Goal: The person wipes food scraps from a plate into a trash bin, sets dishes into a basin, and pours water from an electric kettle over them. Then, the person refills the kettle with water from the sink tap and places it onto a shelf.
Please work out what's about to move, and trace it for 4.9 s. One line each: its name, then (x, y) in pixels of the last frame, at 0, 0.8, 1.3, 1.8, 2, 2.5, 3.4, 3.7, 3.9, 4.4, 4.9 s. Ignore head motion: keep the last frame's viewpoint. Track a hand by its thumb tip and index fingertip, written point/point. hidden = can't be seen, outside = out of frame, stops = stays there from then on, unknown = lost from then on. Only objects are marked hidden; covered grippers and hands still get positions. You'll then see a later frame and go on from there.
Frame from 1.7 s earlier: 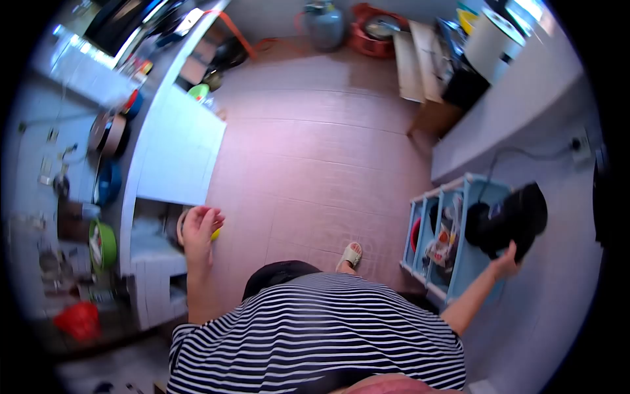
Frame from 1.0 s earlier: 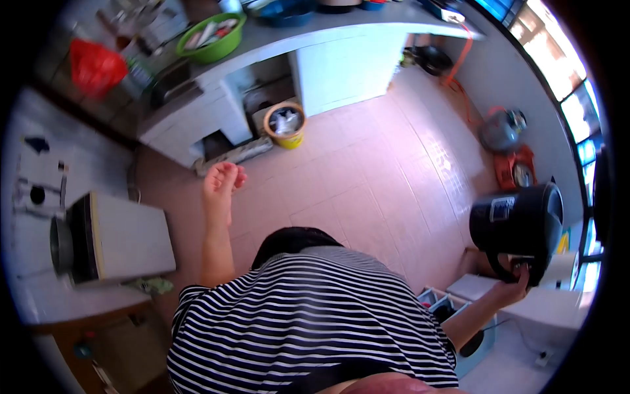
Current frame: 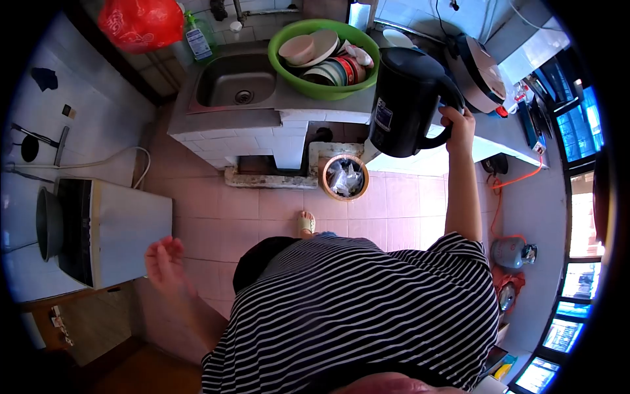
black electric kettle: (406, 100) (398, 68) (394, 59) (389, 53) (391, 52) (398, 37) (365, 33) (366, 33) stops
left hand: (160, 250)/(159, 243) (152, 170)/(154, 166) (152, 179)/(153, 175) (152, 189)/(153, 184) (152, 187)/(153, 183) (155, 182)/(156, 179) (145, 205)/(146, 201) stops
right hand: (445, 109)/(448, 109) (423, 52)/(426, 54) (414, 35)/(418, 37) (407, 27)/(411, 29) (412, 28)/(415, 30) (427, 18)/(432, 22) outside/(389, 5) outside/(389, 4) outside/(389, 4) outside/(394, 4) outside/(395, 4)

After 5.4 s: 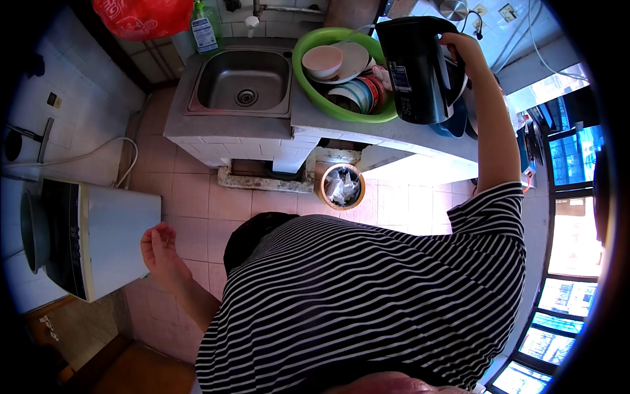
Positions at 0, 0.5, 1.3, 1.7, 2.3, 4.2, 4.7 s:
black electric kettle: (415, 69) (420, 79) (426, 104) (425, 116) (422, 120) (420, 91) (413, 85)
left hand: (153, 233)/(153, 229) (152, 227)/(153, 222) (158, 218)/(160, 214) (162, 219)/(163, 215) (164, 223)/(166, 218) (164, 230)/(164, 225) (161, 240)/(161, 235)
right hand: (441, 38)/(448, 46) (445, 49)/(452, 57) (451, 79)/(455, 85) (449, 95)/(453, 98) (444, 101)/(448, 101) (437, 60)/(444, 67) (424, 51)/(431, 55)

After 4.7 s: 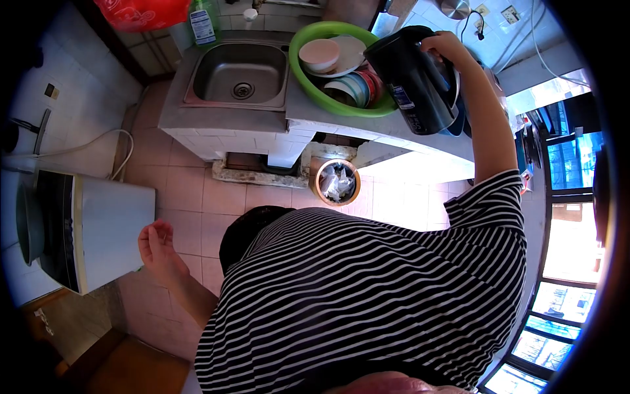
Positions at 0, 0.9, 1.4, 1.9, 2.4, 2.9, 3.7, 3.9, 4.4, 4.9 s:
black electric kettle: (411, 79) (401, 70) (404, 72) (410, 80) (410, 93) (418, 95) (429, 81) (431, 77) (433, 87) (424, 71)
left hand: (150, 230)/(150, 225) (146, 249)/(147, 244) (144, 249)/(144, 244) (144, 226)/(145, 222) (147, 214)/(149, 209) (150, 217)/(151, 212) (158, 241)/(158, 237) (160, 240)/(160, 236) (167, 248)/(166, 243) (143, 198)/(143, 191)
right hand: (424, 45)/(431, 50) (408, 31)/(416, 34) (411, 33)/(420, 37) (422, 45)/(430, 50) (418, 59)/(426, 60) (424, 63)/(431, 63) (429, 45)/(434, 43) (429, 44)/(434, 42) (427, 58)/(432, 55) (459, 50)/(463, 54)

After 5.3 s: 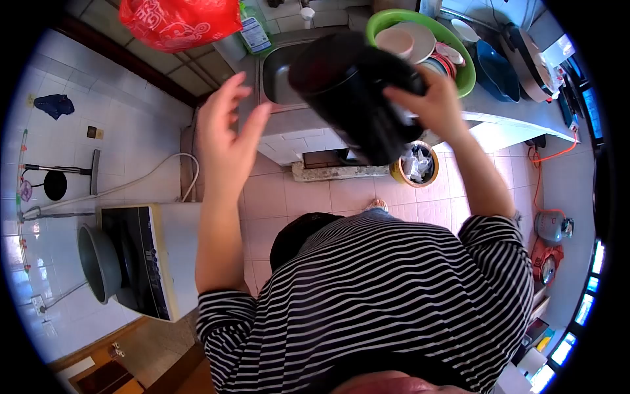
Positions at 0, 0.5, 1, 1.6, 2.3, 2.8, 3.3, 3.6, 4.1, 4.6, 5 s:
black electric kettle: (349, 97) (290, 77) (303, 46) (307, 57) stops
left hand: (266, 108)/(245, 81) (282, 62)/(271, 58) (329, 68)/(314, 42) (310, 19)/(315, 12) (320, 10)/(304, 17) (311, 4)/(299, 21) (303, 10)/(291, 22) (317, 13)/(304, 11) (318, 5)/(302, 19) (318, 14)/(303, 17) (308, 17)/(310, 11)
right hand: (391, 89)/(396, 73) (300, 96)/(312, 91) (309, 68)/(317, 64) (312, 73)/(319, 70) stops

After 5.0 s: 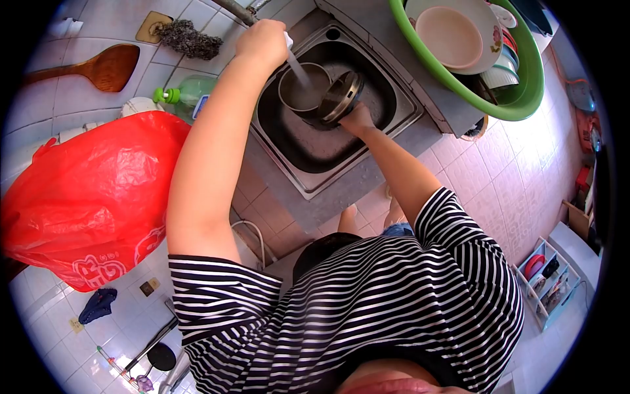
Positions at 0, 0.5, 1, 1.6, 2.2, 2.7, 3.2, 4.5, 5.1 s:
black electric kettle: (311, 95) (310, 95) (311, 95) (312, 93) (310, 95) (314, 113) (312, 142) (580, 126) (579, 110)
left hand: (286, 52)/(279, 36) (280, 48)/(293, 40) (294, 26)/(279, 57) (292, 51)/(285, 36) (302, 47)/(288, 26) (294, 115)/(287, 112) (215, 140)/(207, 128) (289, 30)/(269, 37) (286, 30)/(269, 37)
right hand: (339, 117)/(338, 104) (339, 117)/(337, 104) (340, 117)/(339, 103) (341, 117)/(340, 102) (338, 121)/(338, 105) (341, 134)/(339, 120) (372, 172)/(370, 153) unknown

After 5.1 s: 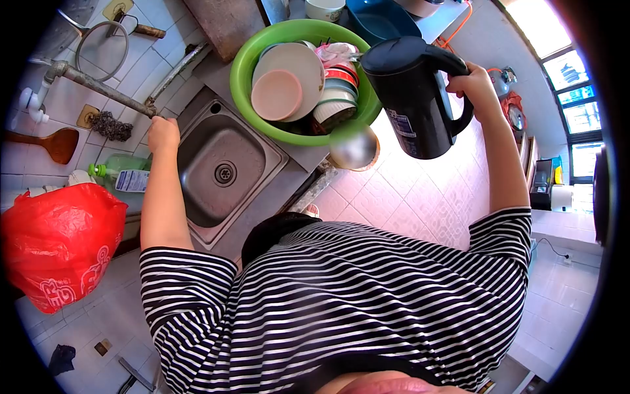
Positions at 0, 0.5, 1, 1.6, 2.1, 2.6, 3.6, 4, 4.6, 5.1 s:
black electric kettle: (409, 96) (409, 89) (408, 79) (395, 65) (388, 65) (388, 58) (398, 74) (401, 84) (398, 89) (393, 89)
right hand: (450, 85)/(452, 79) (450, 76)/(450, 69) (447, 65)/(447, 57) (435, 44)/(433, 34) (427, 39)/(425, 29) (418, 25)/(416, 19) (436, 54)/(429, 43) (437, 67)/(428, 51) (434, 72)/(420, 52) (428, 69)/(413, 48)

